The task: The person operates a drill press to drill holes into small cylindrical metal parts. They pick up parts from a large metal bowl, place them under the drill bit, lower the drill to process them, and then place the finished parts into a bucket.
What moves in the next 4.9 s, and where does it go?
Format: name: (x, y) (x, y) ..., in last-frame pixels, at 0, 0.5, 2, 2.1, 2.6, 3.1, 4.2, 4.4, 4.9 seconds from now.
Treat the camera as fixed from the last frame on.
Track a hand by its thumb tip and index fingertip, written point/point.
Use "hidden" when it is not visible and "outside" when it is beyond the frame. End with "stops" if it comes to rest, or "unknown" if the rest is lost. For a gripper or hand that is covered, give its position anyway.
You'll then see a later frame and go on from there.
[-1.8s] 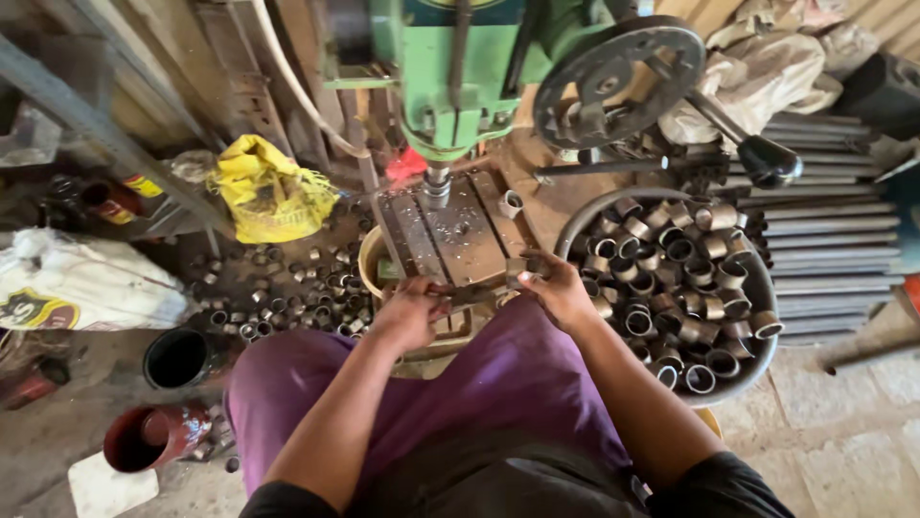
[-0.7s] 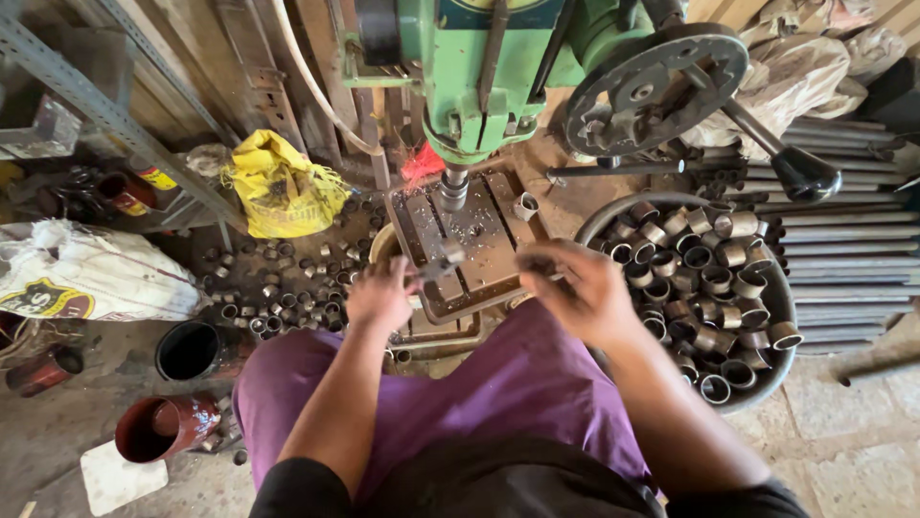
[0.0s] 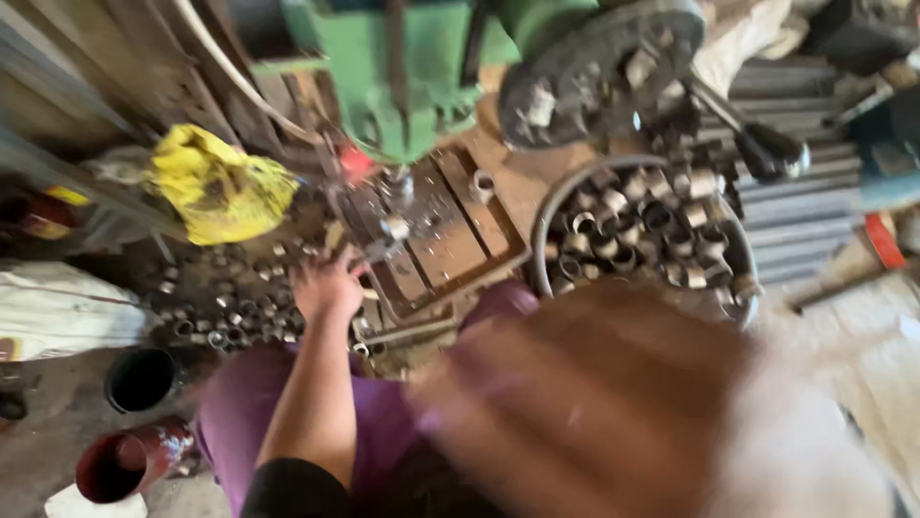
drill press feed wheel with lever handles: (604, 75) (611, 71) (601, 76) (598, 79) (595, 78) (592, 76) (574, 75) (568, 79) (578, 89)
right hand: (518, 440)/(508, 394) (696, 98)/(698, 80) (612, 141)/(615, 118) (626, 140)/(629, 126) (611, 140)/(612, 130) (601, 139)/(612, 117) (588, 137)/(596, 119) (584, 139)/(589, 121) (606, 25)/(583, 22)

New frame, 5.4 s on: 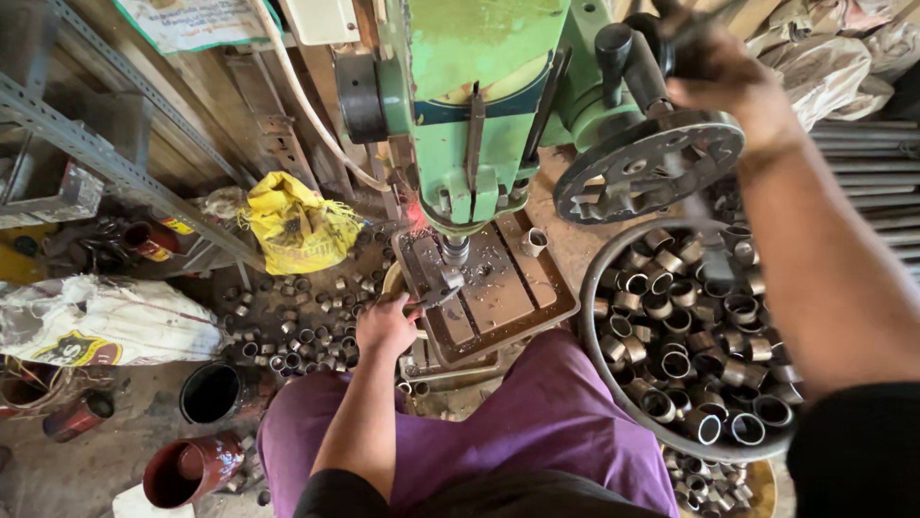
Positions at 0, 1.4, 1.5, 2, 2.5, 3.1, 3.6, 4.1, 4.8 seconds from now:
metal pliers: (433, 298) (433, 296) (434, 295) (433, 298) (436, 299) (381, 310) (296, 332) (424, 331) (491, 338)
short metal sleeve: (451, 279) (455, 275) (454, 277) (453, 278) (455, 279) (404, 287) hidden hidden hidden
short metal sleeve: hidden hidden hidden hidden hidden hidden hidden (649, 315) (527, 316)
left hand: (420, 311)/(409, 302) (419, 311)/(411, 303) (420, 309)/(412, 301) (418, 313)/(409, 304) (418, 314)/(409, 302) (359, 345)/(360, 334) (309, 352)/(282, 345) (415, 366)/(418, 354) (466, 368)/(474, 356)
right hand: (689, 92)/(675, 77) (702, 207)/(695, 202) (688, 214)/(688, 203) (643, 212)/(641, 201) (838, 193)/outside (739, 301)/(751, 283) (691, 302)/(693, 293) (657, 307)/(657, 299) (533, 328)/(537, 306)

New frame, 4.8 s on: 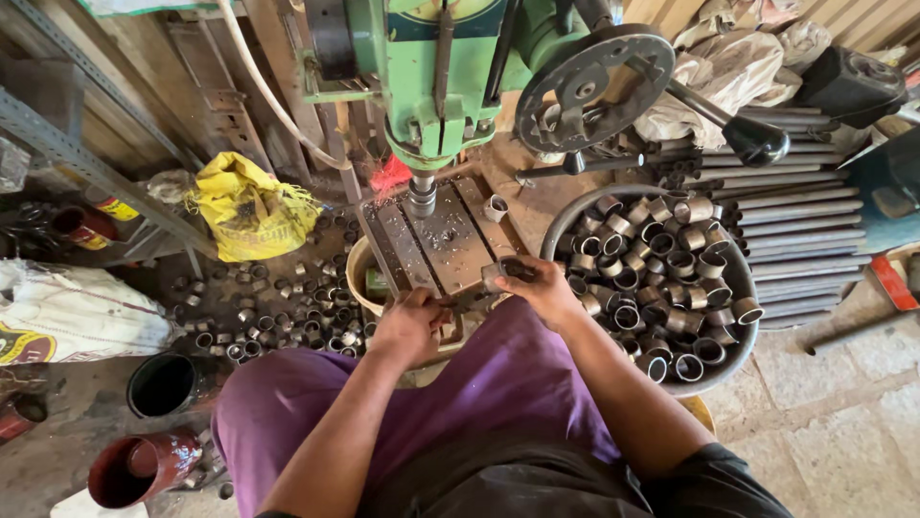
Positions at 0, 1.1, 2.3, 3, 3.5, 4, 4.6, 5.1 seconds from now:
metal pliers: (460, 295) (399, 257) stops
drill press feed wheel with lever handles: (594, 89) (614, 95) (589, 98) (593, 95) (596, 92) (613, 87) (608, 87) (600, 84)
short metal sleeve: (493, 273) (419, 236) stops
left hand: (436, 325)/(444, 314) (388, 268)/(375, 262) stops
right hand: (499, 282)/(503, 264) (666, 150)/(664, 138) (604, 165)/(604, 166) (601, 159)/(598, 160) (603, 152)/(595, 153) (606, 134)/(597, 150) outside (627, 158)/(627, 124)

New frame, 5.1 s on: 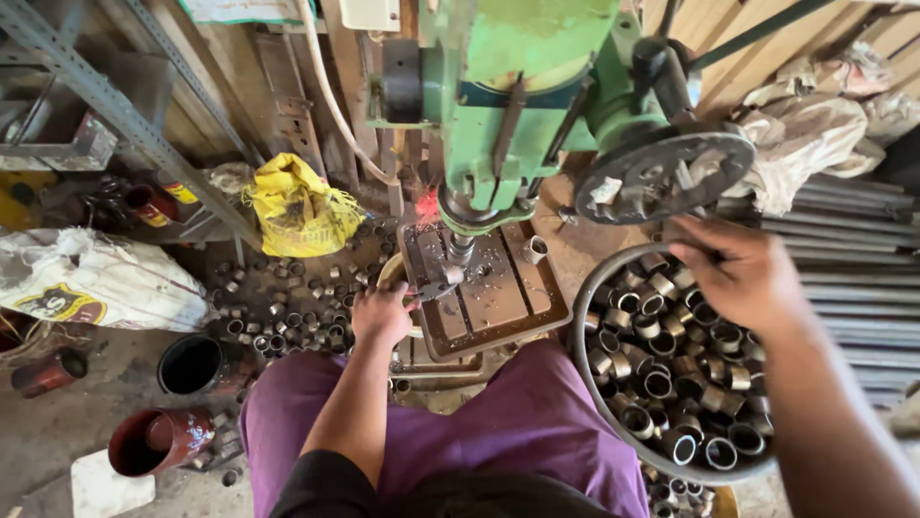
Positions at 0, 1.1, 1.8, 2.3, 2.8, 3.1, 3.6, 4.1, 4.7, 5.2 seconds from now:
metal pliers: (433, 289) (428, 295) (414, 299) (328, 339) (361, 326) (403, 328) (494, 344) (491, 339) (435, 302) (435, 295)
short metal sleeve: hidden hidden hidden hidden (702, 320) (646, 327) (533, 323) (522, 322) (456, 283) (456, 277)
left hand: (417, 306)/(406, 299) (410, 311)/(402, 297) (394, 323)/(388, 309) (335, 364)/(311, 334) (352, 357)/(350, 344) (384, 363)/(387, 343) (453, 381)/(469, 364) (454, 363)/(469, 349) (420, 316)/(408, 305) (425, 308)/(412, 297)
right hand: (682, 246)/(685, 210) (693, 237)/(702, 211) (823, 299)/(858, 273) (707, 281)/(710, 272) (706, 316)/(712, 313) (650, 325)/(663, 319) (540, 325)/(547, 305) (529, 319)/(536, 304) (637, 303)/(643, 288) (734, 238)/(740, 227)

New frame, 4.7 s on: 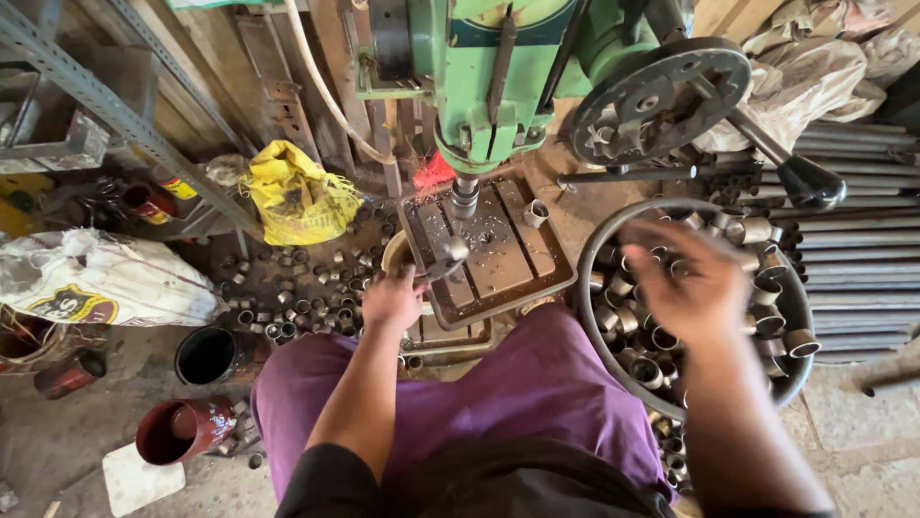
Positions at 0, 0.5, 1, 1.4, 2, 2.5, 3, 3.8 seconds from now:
drill press feed wheel with lever handles: (658, 102) (677, 118) (665, 114) (663, 118) (644, 117) (641, 118) (635, 119) (660, 119)
right hand: (636, 247)/(642, 231) (733, 175)/(740, 165) (703, 169)/(696, 166) (669, 181)/(668, 165) (659, 182)/(662, 164) (653, 181)/(665, 164) (637, 179)/(644, 196) (749, 60)/(724, 11)

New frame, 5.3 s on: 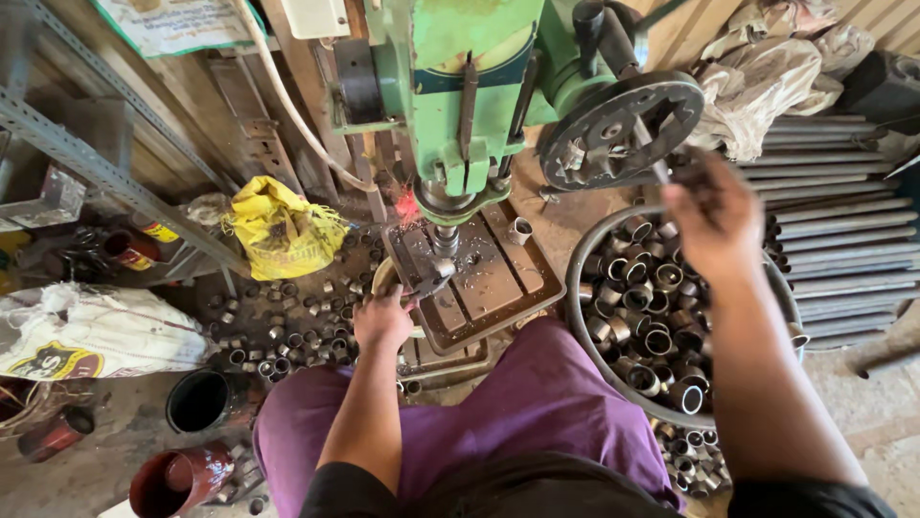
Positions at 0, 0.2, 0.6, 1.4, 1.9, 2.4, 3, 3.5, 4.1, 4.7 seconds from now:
metal pliers: (424, 286) (418, 293) (419, 292) (360, 327) (460, 334) (474, 333) (434, 305) (425, 287) stops
drill press feed wheel with lever handles: (621, 131) (620, 141) (636, 131) (636, 131) (636, 131) (636, 131) (636, 131) (645, 124) (643, 124) (626, 129)
short metal sleeve: hidden hidden hidden (676, 290) (544, 312) (505, 324) (456, 286) (443, 265) stops
left hand: (411, 302)/(399, 291) (406, 306)/(397, 295) (403, 314)/(391, 298) (351, 368)/(348, 350) (422, 367)/(429, 351) (439, 370)/(446, 367) (416, 323)/(410, 307) (412, 303)/(402, 294) stops
right hand: (666, 188)/(683, 154) (751, 225)/(881, 162) (781, 259)/(870, 213) (665, 292)/(667, 279) (558, 316)/(547, 312) (527, 332)/(511, 334) (566, 289)/(562, 285) (781, 153)/(786, 141) (655, 206)/(658, 200) (641, 196)/(645, 187)

